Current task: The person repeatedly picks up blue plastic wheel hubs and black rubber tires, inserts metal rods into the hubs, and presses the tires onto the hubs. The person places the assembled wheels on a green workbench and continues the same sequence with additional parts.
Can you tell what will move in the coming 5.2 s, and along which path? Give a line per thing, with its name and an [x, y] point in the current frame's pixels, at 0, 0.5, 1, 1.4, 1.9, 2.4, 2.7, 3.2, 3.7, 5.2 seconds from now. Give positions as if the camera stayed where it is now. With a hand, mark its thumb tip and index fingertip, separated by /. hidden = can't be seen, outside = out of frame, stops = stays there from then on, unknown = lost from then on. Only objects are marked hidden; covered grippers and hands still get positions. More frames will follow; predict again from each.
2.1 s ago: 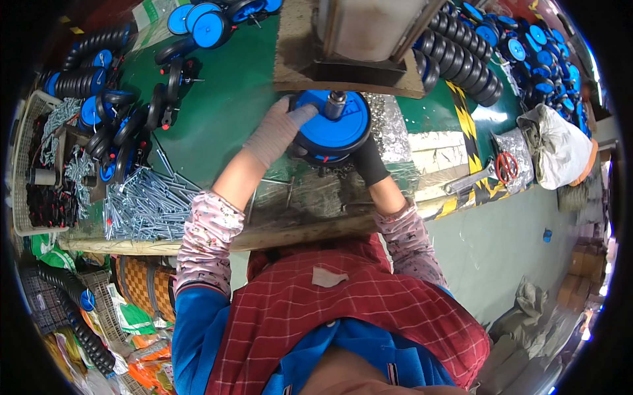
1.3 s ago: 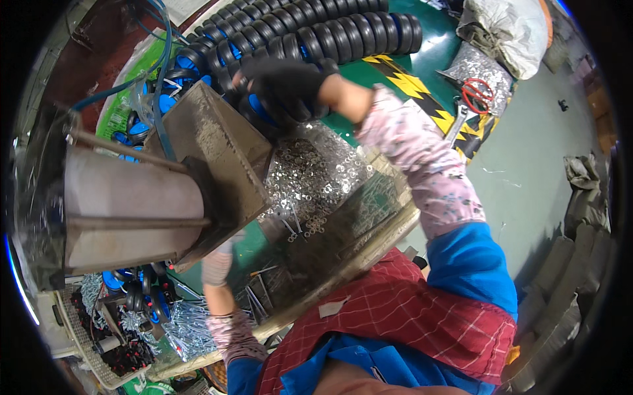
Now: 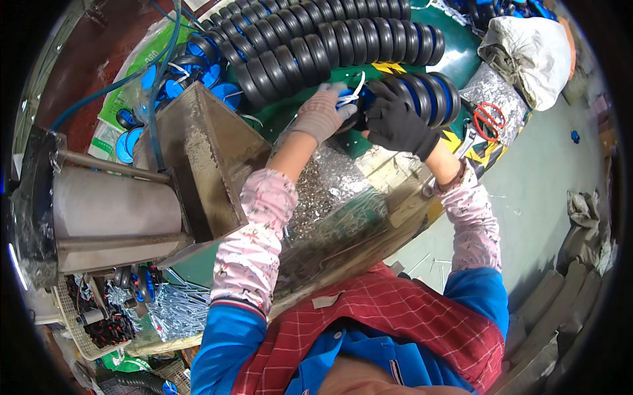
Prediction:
bundle of blue wheels with black tires: [401, 101] [391, 139] [390, 120] hidden hidden hidden hidden hidden hidden hidden
bundle of blue wheels with black tires: [279, 72] [279, 72] [279, 72] [275, 73] [303, 84] [332, 91] [335, 99] [321, 109] [338, 117] [338, 117]
white tie strip: [351, 93] [357, 162] [259, 349] [270, 330] [290, 292] [317, 200] [313, 217] [305, 275] [299, 313] hidden
white tie strip: hidden hidden hidden hidden [270, 120] [331, 86] [345, 115] [335, 138] [242, 330] hidden
blue ribbed wheel with black tire: hidden hidden [350, 180] [352, 204] stops
left hand: [345, 107]/[341, 95] [337, 195]/[341, 205] [246, 342]/[245, 339] [261, 310]/[265, 307] [297, 256]/[294, 238] [313, 130]/[316, 94] [334, 139]/[352, 102] [364, 162]/[362, 155] [262, 343]/[265, 342] [113, 242]/[98, 239]
right hand: [366, 136]/[377, 130] [357, 176]/[349, 164] [363, 168]/[362, 159] [233, 95]/[234, 89] [286, 102]/[289, 98] [365, 141]/[359, 139] [369, 153]/[363, 143] [365, 172]/[363, 143] [362, 148]/[357, 129] [417, 139]/[422, 118]

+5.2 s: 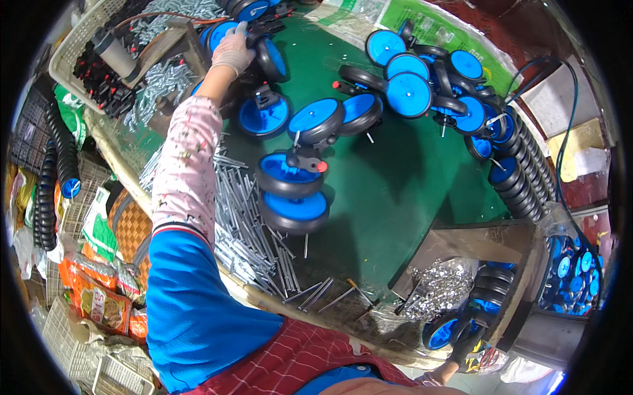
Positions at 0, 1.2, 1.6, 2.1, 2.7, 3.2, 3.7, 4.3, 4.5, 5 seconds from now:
blue wheel with axle and bracket: hidden hidden hidden [388, 114] [379, 367] [380, 369] [370, 348] [363, 358] [364, 355] [407, 342]
blue ribbed wheel with black tire: hidden hidden hidden hidden [463, 317] [418, 336] [400, 318] [389, 326] [391, 325] [436, 321]
left hand: [252, 52]/[246, 25] [382, 46]/[372, 32] [376, 45]/[363, 38] [373, 117]/[383, 99] [360, 373]/[369, 357] [363, 376]/[383, 352] [358, 348]/[367, 336] [343, 347]/[359, 345] [345, 349]/[361, 347] [393, 350]/[413, 321]
right hand: [470, 327]/[483, 323] [466, 333]/[481, 327] [463, 337]/[477, 332] [455, 333]/[467, 329] [471, 326]/[476, 324] [430, 340]/[440, 331] [438, 313]/[438, 311] [431, 290]/[431, 287] [429, 288]/[429, 285] [449, 329]/[446, 314]

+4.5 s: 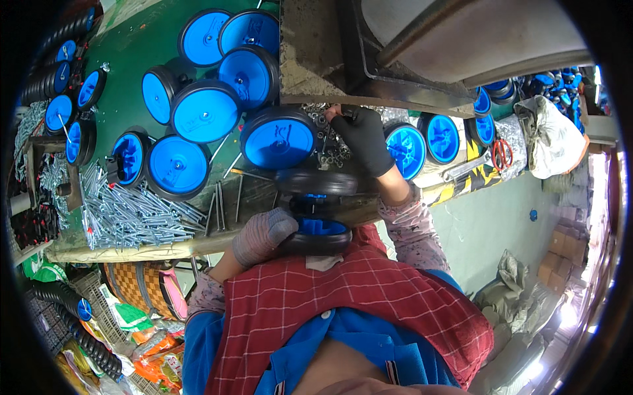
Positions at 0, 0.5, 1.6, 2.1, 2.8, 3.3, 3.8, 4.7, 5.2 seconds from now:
blue wheel with axle and bracket: [315, 235] [349, 190] [331, 108] hidden hidden hidden hidden hidden hidden
blue wheel with axle and bracket: [279, 141] [279, 141] [279, 141] [243, 144] [327, 243] [321, 232] [301, 218] [303, 219] [303, 212]
blue ribbed wheel with black tire: [316, 183] [362, 145] [328, 144] hidden hidden hidden hidden hidden hidden
blue ribbed wheel with black tire: [404, 151] [404, 151] [404, 151] [404, 151] [364, 161] [335, 165] [300, 166] stops
left hand: [291, 240]/[297, 228] [336, 210]/[329, 162] [315, 98]/[305, 77] [236, 155]/[215, 114] [315, 258]/[307, 232] [314, 249]/[302, 222] [296, 232]/[292, 217] [302, 230]/[305, 208] [301, 228]/[298, 201]
right hand: [329, 117]/[331, 114] [389, 144]/[377, 129] [342, 120]/[338, 102] [548, 110]/[548, 104] [383, 152]/[390, 139] [353, 159]/[359, 138] [342, 120]/[343, 115] [334, 119]/[332, 112] [338, 129]/[334, 122]

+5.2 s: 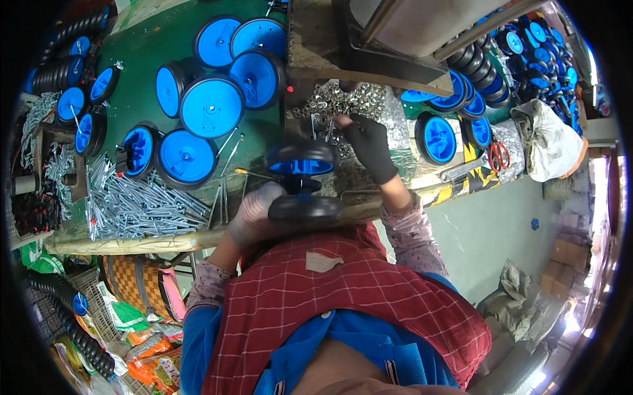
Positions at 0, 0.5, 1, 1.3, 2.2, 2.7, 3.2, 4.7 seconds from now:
blue wheel with axle and bracket: [305, 208] [328, 102] [374, 158] hidden hidden hidden hidden hidden
blue wheel with axle and bracket: [212, 108] [212, 108] [212, 108] [215, 111] [333, 226] [305, 218] [306, 219] hidden
blue ribbed wheel with black tire: [302, 158] [325, 139] hidden hidden hidden hidden hidden hidden
blue ribbed wheel with black tire: [437, 138] [437, 138] [437, 138] [437, 138] [357, 166] [308, 166] [306, 166] hidden
left hand: [302, 220]/[300, 193] [318, 88]/[307, 72] [272, 126]/[271, 94] [209, 112]/[201, 74] [324, 243]/[316, 208] [298, 232]/[290, 212] [297, 233]/[287, 210] [256, 87]/[255, 71]
right hand: [339, 127]/[336, 122] [345, 112]/[338, 104] [405, 142]/[397, 134] [518, 129]/[519, 123] [368, 168]/[377, 147] [339, 130]/[339, 125] [333, 114]/[329, 114] [540, 122]/[549, 119]

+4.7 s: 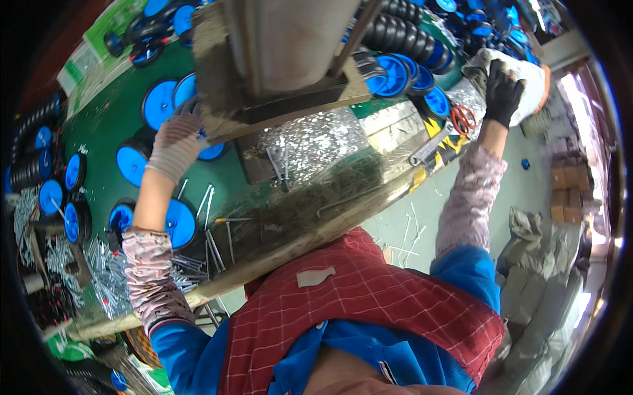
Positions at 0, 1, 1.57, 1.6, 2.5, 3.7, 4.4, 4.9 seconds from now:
blue wheel with axle and bracket: [205, 138] [321, 258] [308, 246] [307, 248] [288, 244] stops
blue ribbed wheel with black tire: [435, 103] [388, 154] [305, 198] [304, 201] [267, 197] stops
left hand: [209, 139]/[204, 123] [308, 272]/[298, 246] [308, 263]/[292, 239] [306, 263]/[290, 241] [283, 259]/[268, 244] [284, 260]/[269, 239] stops
right hand: [490, 70]/[498, 63] [404, 146]/[401, 142] [324, 200]/[323, 173] [322, 208]/[319, 180] [303, 135]/[300, 131] [278, 136]/[274, 134] [291, 134]/[288, 130] [286, 143]/[284, 139]

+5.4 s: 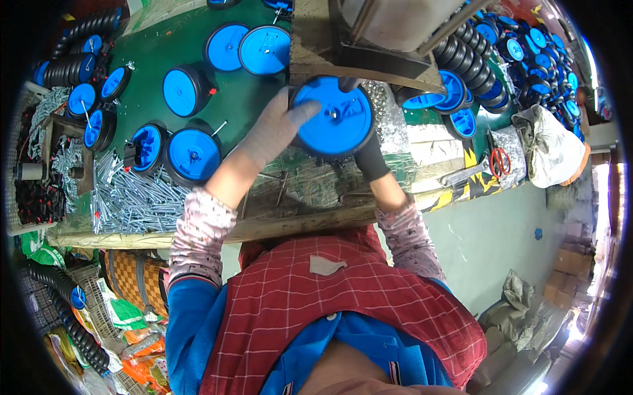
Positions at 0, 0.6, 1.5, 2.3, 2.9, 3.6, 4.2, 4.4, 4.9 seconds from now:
blue wheel with axle and bracket: [193, 154] [193, 154] [248, 200] [326, 223] [307, 217] [327, 136] [336, 116] [416, 129] hidden
blue ribbed wheel with black tire: [462, 122] [462, 122] [461, 147] [333, 176] [309, 167] [322, 159] [334, 152] hidden hidden
left hand: [321, 106]/[312, 92] [310, 115]/[309, 95] [247, 219]/[229, 184] [326, 234]/[331, 210] [297, 231]/[288, 208] [315, 137]/[302, 113] [317, 107]/[311, 88] [246, 122]/[244, 97] [185, 99]/[177, 80]
right hand: [353, 123]/[349, 111] [353, 122]/[351, 106] [470, 151]/[472, 147] [351, 181]/[356, 159] [340, 119]/[339, 115] [347, 135]/[345, 123] [346, 133]/[342, 122] [440, 115]/[438, 104] [437, 93]/[438, 79]

